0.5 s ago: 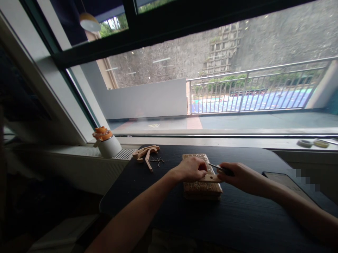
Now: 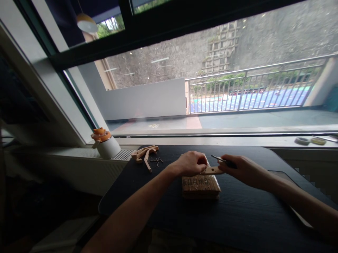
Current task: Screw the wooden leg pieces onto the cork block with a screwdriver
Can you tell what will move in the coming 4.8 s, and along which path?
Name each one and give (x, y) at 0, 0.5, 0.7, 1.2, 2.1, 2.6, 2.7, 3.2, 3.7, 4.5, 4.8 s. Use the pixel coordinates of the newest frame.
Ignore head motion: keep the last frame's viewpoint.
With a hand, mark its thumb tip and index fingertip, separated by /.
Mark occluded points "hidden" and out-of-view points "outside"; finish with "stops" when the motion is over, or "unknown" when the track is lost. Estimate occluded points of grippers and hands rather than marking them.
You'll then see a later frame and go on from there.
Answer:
black-handled screwdriver: (224, 161) (222, 175) (222, 175) (220, 177) (222, 177) (223, 177) (223, 177) (235, 170) (223, 178) (223, 178) (221, 180)
curved wooden leg piece: (209, 171) (208, 182) (207, 182) (209, 181) (213, 184) (213, 184) (214, 184) (217, 184) (215, 185) stops
left hand: (206, 168)/(208, 168) (204, 179)/(206, 179) (205, 178)/(206, 179) (210, 175)/(212, 177) (212, 180)/(213, 182) (213, 181)/(214, 184) (213, 182)/(214, 184) (214, 183)/(215, 184) (212, 183)/(212, 183) stops
right hand: (219, 165)/(225, 171) (218, 178)/(222, 182) (218, 178)/(221, 182) (219, 179)/(223, 183) (219, 181)/(224, 185) (220, 181)/(225, 186) (219, 183)/(225, 186) (243, 173)/(232, 171) (222, 182)/(221, 183) stops

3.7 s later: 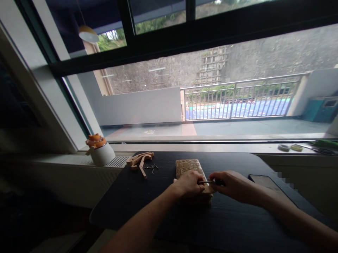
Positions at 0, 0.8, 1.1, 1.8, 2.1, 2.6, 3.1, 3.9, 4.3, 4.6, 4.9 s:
black-handled screwdriver: (214, 182) (213, 182) (212, 184) (212, 185) (217, 173) (211, 179) (208, 179) (206, 178) (207, 178) (214, 174) (214, 188)
left hand: (204, 187)/(204, 188) (204, 187)/(204, 189) (203, 188)/(204, 189) (203, 189)/(205, 189) (204, 190)/(206, 190) (204, 191)/(205, 192) (202, 190)/(204, 194) (202, 191)/(203, 194) (200, 191)/(203, 192) (202, 191)/(205, 190) (202, 190)/(205, 189)
right hand: (213, 186)/(212, 187) (214, 185)/(213, 188) (213, 186)/(212, 189) (213, 188)/(212, 190) (219, 177)/(214, 175) (216, 180)/(215, 183) (212, 180)/(211, 184) (210, 180)/(210, 185) (212, 179)/(212, 184) (221, 179)/(216, 178) (210, 191)/(216, 193)

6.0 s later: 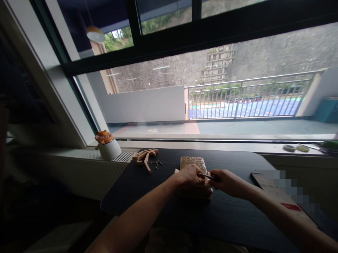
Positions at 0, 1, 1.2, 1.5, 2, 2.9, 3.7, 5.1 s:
black-handled screwdriver: (212, 178) (209, 176) (210, 176) (210, 176) (211, 175) (211, 177) (211, 177) (220, 170)
right hand: (210, 181)/(215, 185) (209, 183)/(211, 186) (211, 182)/(212, 186) (211, 181)/(212, 185) (211, 181)/(213, 184) (211, 183)/(213, 186) (211, 182)/(213, 186) (220, 172)/(215, 172)

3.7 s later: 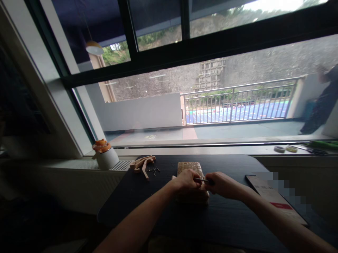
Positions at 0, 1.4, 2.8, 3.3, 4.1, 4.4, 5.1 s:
black-handled screwdriver: (206, 181) (214, 173) (202, 180) (196, 178) (196, 173) (198, 171) (197, 168)
right hand: (206, 186)/(209, 190) (214, 175)/(209, 176) (208, 179)/(208, 183) (202, 177)/(201, 180) (201, 171)/(198, 175) (198, 170)/(196, 168) (197, 169)/(196, 167)

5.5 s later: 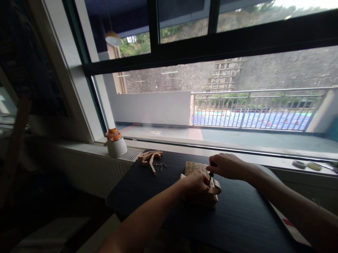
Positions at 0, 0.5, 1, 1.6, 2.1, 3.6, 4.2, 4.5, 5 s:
right hand: (209, 169)/(213, 169) (213, 169)/(213, 170) (213, 171)/(213, 173) (215, 173)/(213, 176) (215, 173)/(213, 176) (210, 175)/(206, 170) (208, 170)/(210, 174) (214, 171)/(210, 172) (211, 172)/(213, 174)

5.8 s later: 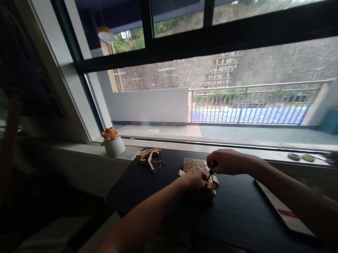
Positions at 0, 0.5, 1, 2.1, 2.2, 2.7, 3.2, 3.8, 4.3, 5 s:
black-handled screwdriver: (212, 169) (210, 168) (208, 169) (205, 171) (205, 171) (205, 169) (208, 168) (206, 167) (206, 168) (208, 165)
right hand: (214, 170)/(209, 169) (213, 169)/(208, 168) (209, 166)/(207, 167) (204, 164)/(206, 168) (204, 163)/(207, 168) (203, 161)/(206, 165) (205, 162)/(208, 164) (203, 165)/(202, 158) (203, 163)/(201, 162) (205, 162)/(200, 154)

